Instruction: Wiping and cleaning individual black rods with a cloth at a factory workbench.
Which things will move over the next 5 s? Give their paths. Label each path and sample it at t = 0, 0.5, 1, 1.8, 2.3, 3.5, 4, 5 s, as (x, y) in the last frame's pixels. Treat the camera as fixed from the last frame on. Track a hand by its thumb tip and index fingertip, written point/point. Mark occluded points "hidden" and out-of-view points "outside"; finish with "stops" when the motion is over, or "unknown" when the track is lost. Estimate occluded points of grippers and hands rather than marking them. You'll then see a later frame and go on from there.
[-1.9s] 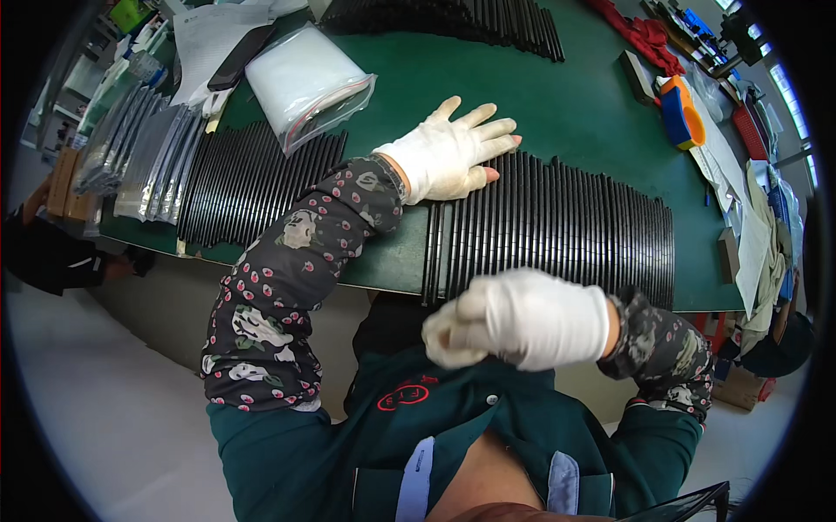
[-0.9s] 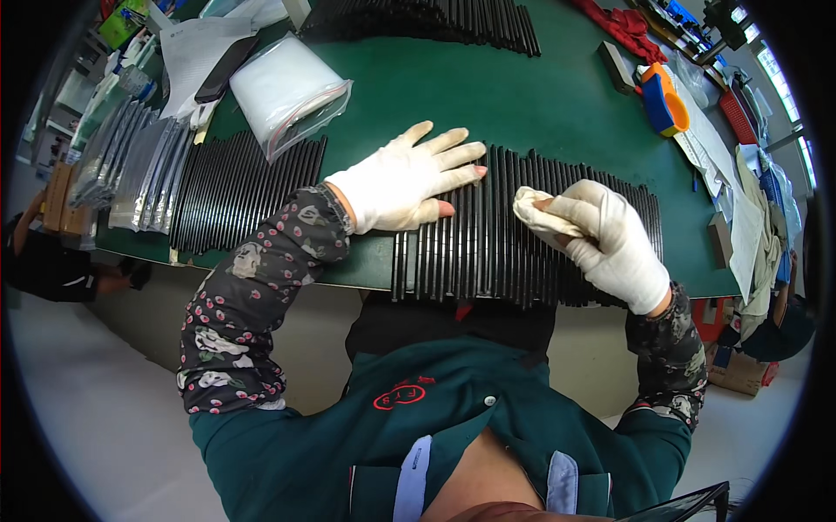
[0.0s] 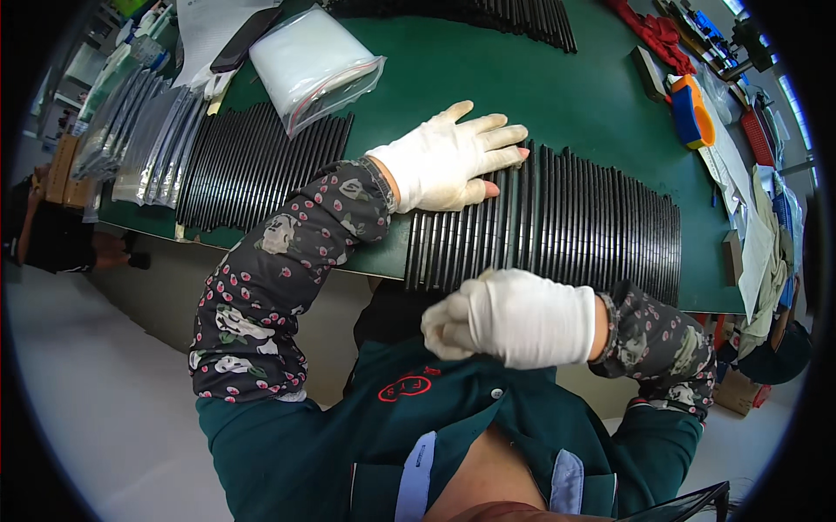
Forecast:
off-white wiping cloth: (444, 333) (416, 236) (440, 299) (448, 235) (414, 144) (500, 65) (576, 115) (441, 225)
row of black rods: (509, 224) (516, 202) (477, 218) (429, 188) (434, 213) (431, 196) (446, 204) (424, 198)
left hand: (484, 189)/(519, 151) (486, 183)/(519, 147) (475, 186)/(509, 148) (440, 328)/(469, 298) (447, 329)/(480, 297) (446, 347)/(491, 297) (487, 345)/(535, 288) (477, 351)/(528, 309)
right hand: (461, 338)/(452, 338) (431, 247)/(419, 231) (475, 315)/(453, 307) (483, 265)/(454, 232) (431, 146)/(415, 140) (523, 75)/(491, 49) (586, 131)/(575, 105) (468, 238)/(436, 222)

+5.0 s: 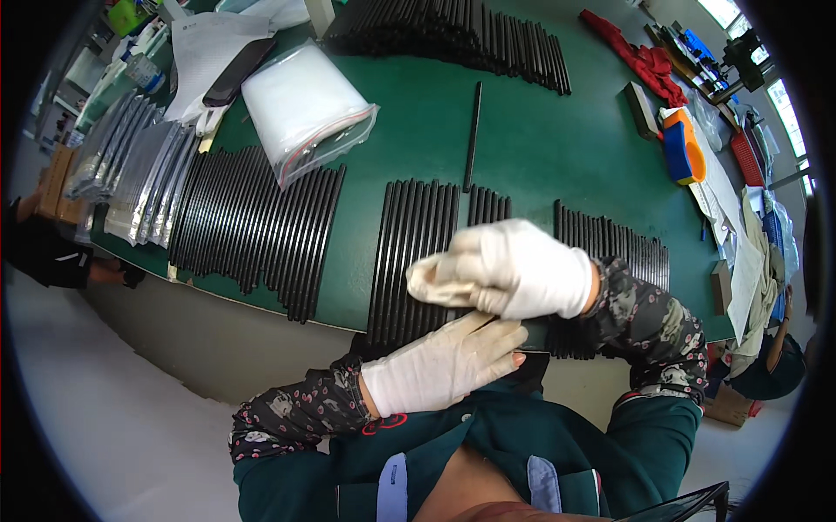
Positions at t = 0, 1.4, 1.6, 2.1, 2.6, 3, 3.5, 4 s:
off-white wiping cloth: (435, 282) (511, 132) (574, 176) (459, 395) (419, 312) (431, 402) (399, 295) (375, 362)
row of black rods: (418, 248) (441, 252) (441, 252) (446, 255) (449, 257) (449, 268) (463, 235) (458, 251)
left hand: (469, 394)/(518, 355) (465, 396)/(524, 363) (465, 239)/(520, 195) unknown
right hand: (461, 294)/(431, 280) (514, 144)/(508, 123) (580, 186)/(576, 155) (475, 400)/(468, 388) (437, 329)/(425, 319) (452, 407)/(439, 405) (414, 316)/(399, 309) (405, 374)/(373, 367)

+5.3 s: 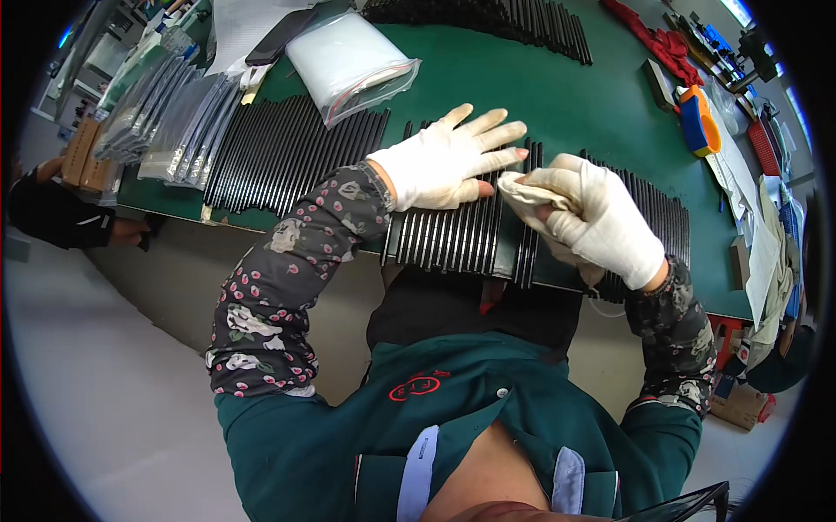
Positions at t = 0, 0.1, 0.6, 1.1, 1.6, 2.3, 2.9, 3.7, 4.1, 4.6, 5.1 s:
off-white wiping cloth: (530, 200) (496, 185) (422, 354) (490, 243) (649, 182) (512, 351) (496, 311) (687, 220) (677, 231) (552, 301) (508, 259)
row of black rods: (451, 224) (449, 228) (459, 226) (439, 225) (452, 162) (494, 234) (495, 232) (484, 170) (519, 242) (500, 231) (513, 220)
left hand: (487, 192)/(519, 152) (489, 191)/(514, 155) (488, 193)/(520, 160) (478, 192)/(514, 156) (587, 255)/(616, 221) (547, 199)/(578, 172) (543, 195)/(574, 169) (640, 256)/(665, 225) (576, 221)/(614, 181) (579, 201)/(605, 177) (587, 205)/(611, 180)
right hand: (541, 214)/(519, 185) (505, 207)/(489, 179) (437, 342)/(424, 342) (511, 265)/(484, 241) (658, 182)/(649, 146) (539, 350)/(521, 346) (522, 332)/(497, 318) (696, 217)/(697, 179) (683, 234)/(679, 206) (574, 311)/(559, 302) (528, 284)/(510, 268)

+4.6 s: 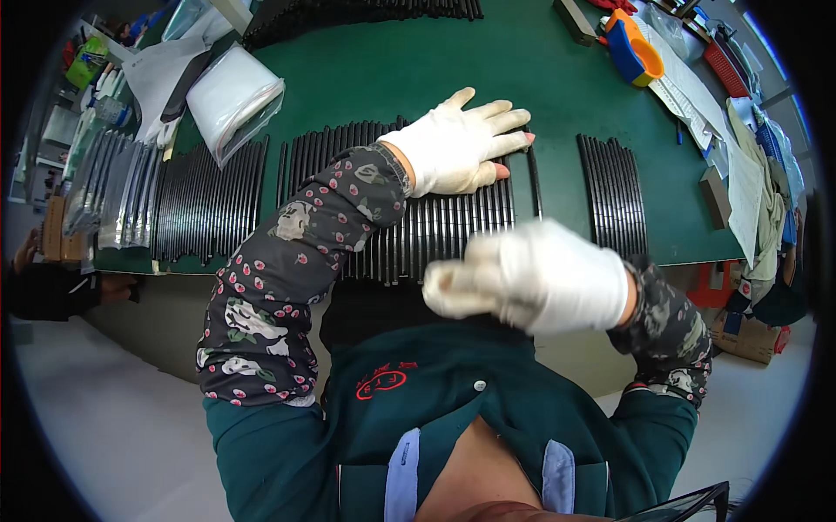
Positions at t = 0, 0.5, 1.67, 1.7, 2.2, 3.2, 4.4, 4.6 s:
off-white wiping cloth: (452, 291) (409, 252) (654, 177) (654, 182) (587, 189) (484, 335) (639, 193) (562, 268)
row of black rods: (418, 219) (430, 205) (409, 163) (414, 161) (463, 225) hidden (487, 232) (484, 231)
left hand: (498, 169)/(525, 135) (508, 171)/(533, 137) (617, 235)/(646, 198) (626, 247)/(652, 212) (537, 174)/(566, 134) unknown
right hand: (484, 298)/(459, 292) (437, 274)/(410, 261) (671, 180)/(669, 132) (668, 179)/(667, 133) (599, 212)/(582, 175) (503, 345)/(487, 347) (647, 201)/(637, 172) (571, 288)/(551, 282)

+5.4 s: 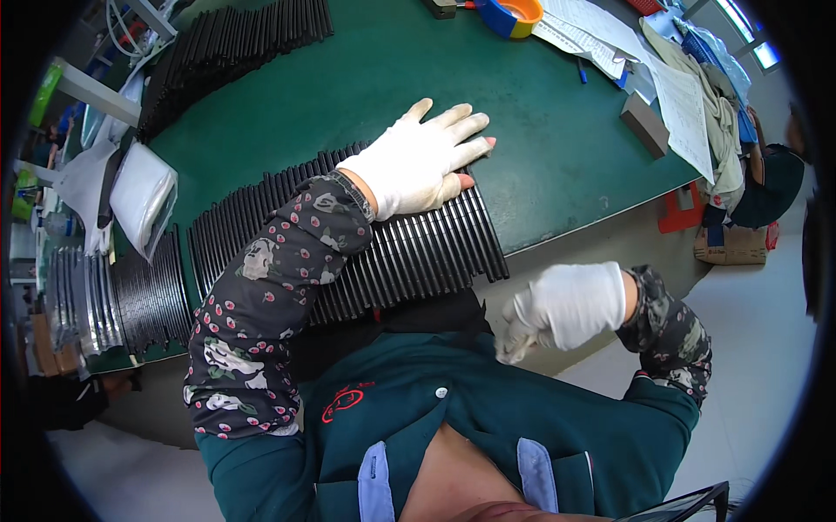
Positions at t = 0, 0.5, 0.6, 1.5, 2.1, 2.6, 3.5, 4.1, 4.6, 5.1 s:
off-white wiping cloth: (516, 339) (489, 308) (492, 308) (496, 291) (514, 318) (429, 234) (393, 187) (397, 316) (392, 272) (315, 304)
row of black rods: (385, 248) (385, 247) (386, 243) (393, 257) (389, 258) (378, 270) (365, 251) (337, 251) (309, 251) (306, 249)
left hand: (465, 179)/(489, 138) (471, 177)/(486, 135) (474, 177)/(488, 136) (482, 172)/(499, 131) (483, 172)/(501, 132) (494, 172)/(503, 132) (434, 154)/(452, 114) unknown
right hand: (527, 338)/(504, 346) (499, 315)/(482, 302) (496, 313)/(475, 300) (523, 293)/(507, 295) (534, 318)/(498, 322) (460, 240)/(423, 234) (420, 196)/(389, 187) (431, 310)/(390, 318) (437, 280)/(379, 277) (350, 302)/(299, 312)

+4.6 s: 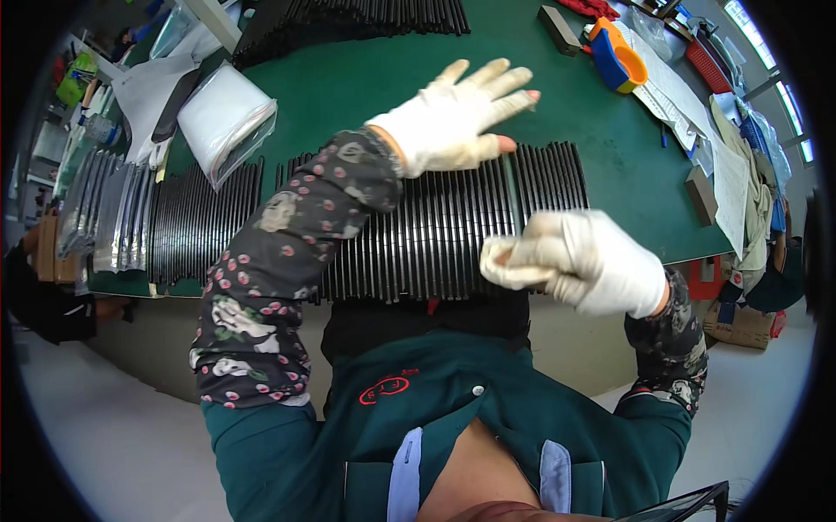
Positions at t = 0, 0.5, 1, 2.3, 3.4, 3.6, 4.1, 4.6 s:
off-white wiping cloth: (509, 264) (424, 277) (391, 263) (320, 293) (358, 345) (394, 219) (409, 175) (299, 237)
row of black rods: (431, 224) (417, 223) (416, 212) (383, 213) (403, 212) (358, 219) (358, 219) (357, 206)
left hand: (503, 145)/(533, 95) (453, 167)/(482, 131) (467, 167)/(490, 133) (361, 183)/(383, 140) (357, 182)/(378, 137) (331, 215)/(327, 150) (348, 322)/(333, 277) (352, 299)/(351, 295)
right hand: (543, 281)/(502, 265) (456, 284)/(410, 281) (412, 279)/(389, 269) (335, 305)/(321, 304) (384, 345)/(358, 345) (429, 247)/(384, 222) (442, 199)/(399, 170) (319, 241)/(298, 248)

